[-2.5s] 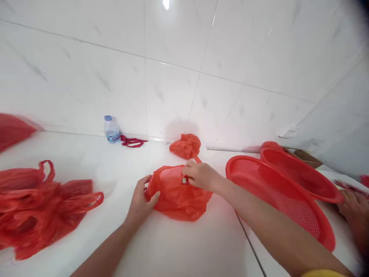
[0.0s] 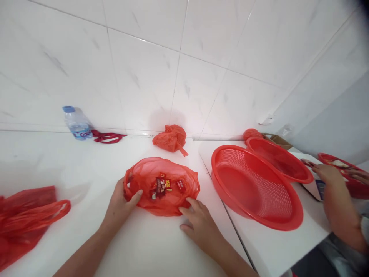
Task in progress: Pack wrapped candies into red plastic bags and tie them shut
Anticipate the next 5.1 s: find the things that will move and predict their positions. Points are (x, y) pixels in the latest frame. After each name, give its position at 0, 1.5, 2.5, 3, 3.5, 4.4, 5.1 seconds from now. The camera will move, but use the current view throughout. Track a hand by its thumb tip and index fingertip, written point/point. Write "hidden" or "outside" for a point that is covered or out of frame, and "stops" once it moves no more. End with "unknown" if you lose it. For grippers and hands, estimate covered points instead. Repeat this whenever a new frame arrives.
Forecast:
dark red candy with white pattern: (160, 186) (160, 186) (160, 186) (159, 186) (165, 189) (167, 196) (167, 196)
right hand: (186, 225)/(179, 211) (149, 222)/(143, 221) (182, 187)/(177, 180) (160, 193)/(164, 181) (170, 188)/(165, 182) (178, 187)/(176, 184) (169, 181)/(168, 180)

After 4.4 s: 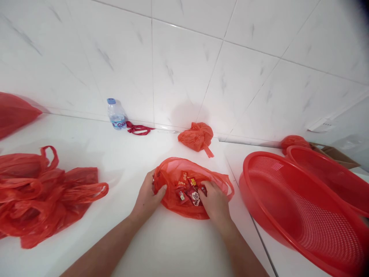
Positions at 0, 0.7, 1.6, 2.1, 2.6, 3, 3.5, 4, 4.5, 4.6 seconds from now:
right hand: (203, 189)/(201, 186) (194, 182)/(193, 180) (191, 179)/(189, 173) (189, 179)/(186, 168) (190, 177)/(188, 181) (190, 177)/(186, 172) (183, 183)/(184, 182) (194, 176)/(194, 174) (198, 174)/(197, 173) (199, 173)/(198, 174)

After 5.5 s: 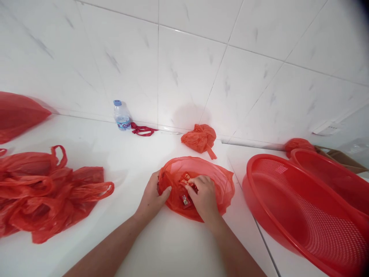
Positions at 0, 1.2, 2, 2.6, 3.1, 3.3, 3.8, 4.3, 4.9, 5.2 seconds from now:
left hand: (170, 186)/(166, 170) (173, 190)/(166, 169) (163, 194)/(169, 169) (178, 205)/(190, 203) (179, 201)/(181, 207) (178, 201)/(181, 205) stops
right hand: (188, 185)/(188, 184) (179, 212)/(179, 212) (192, 192)/(191, 186) (186, 213)/(183, 220) (207, 190)/(205, 184) (209, 190)/(206, 181) (211, 188)/(208, 184) (199, 189)/(198, 188) (205, 189)/(204, 191) (205, 188)/(204, 191)

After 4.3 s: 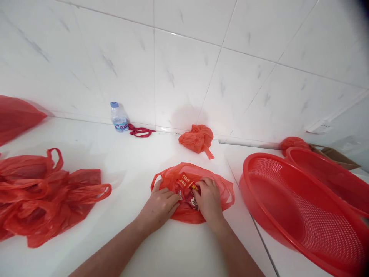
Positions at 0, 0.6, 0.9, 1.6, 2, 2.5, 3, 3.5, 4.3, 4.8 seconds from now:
dark red candy with white pattern: (193, 202) (193, 202) (193, 202) (193, 202) (194, 201) (198, 192) (196, 203) stops
red candy with gold lettering: (182, 183) (182, 183) (182, 183) (182, 183) (182, 183) (182, 183) (182, 183) (182, 185) (178, 197) (178, 200)
right hand: (196, 189)/(195, 188) (202, 188)/(202, 190) (202, 188)/(201, 190) (200, 189)/(200, 191) (194, 200)/(196, 202) (198, 194)/(196, 191) (192, 186)/(189, 181) (188, 189)/(187, 191) (188, 180)/(188, 179) (188, 183)/(188, 184)

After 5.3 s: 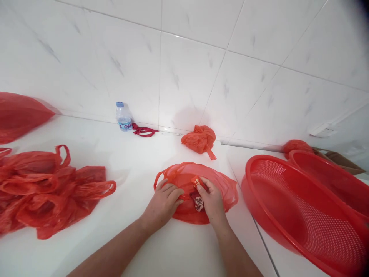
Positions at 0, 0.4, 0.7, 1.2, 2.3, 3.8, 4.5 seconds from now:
red candy with gold lettering: (196, 182) (202, 183) (202, 184) hidden (185, 183) stops
left hand: (180, 197)/(183, 196) (188, 200)/(190, 202) (189, 195)/(195, 186) (179, 200)/(181, 197) (178, 201)/(180, 199) (182, 202)/(184, 200) (181, 197)/(182, 202)
right hand: (198, 184)/(197, 178) (203, 182)/(201, 184) (203, 182)/(202, 185) (193, 196)/(195, 201) (202, 186)/(203, 192) (210, 181)/(209, 185) (189, 195)/(188, 195)

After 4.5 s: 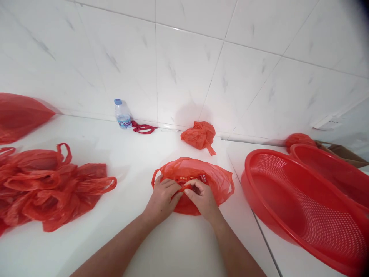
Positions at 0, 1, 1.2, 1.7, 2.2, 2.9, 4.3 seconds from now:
dark red candy with white pattern: hidden hidden hidden (195, 193) (195, 194) (195, 194) (202, 187)
left hand: (180, 191)/(181, 196) (179, 197)/(179, 193) (179, 197)/(179, 193) (183, 198)/(189, 202) (182, 197)/(187, 201) (183, 197)/(186, 200) (178, 196)/(177, 195)
right hand: (188, 189)/(186, 189) (190, 191)/(182, 184) (192, 188)/(186, 183) (197, 186)/(200, 187) (202, 182)/(199, 177) (201, 177)/(200, 176) (210, 179)/(208, 173)

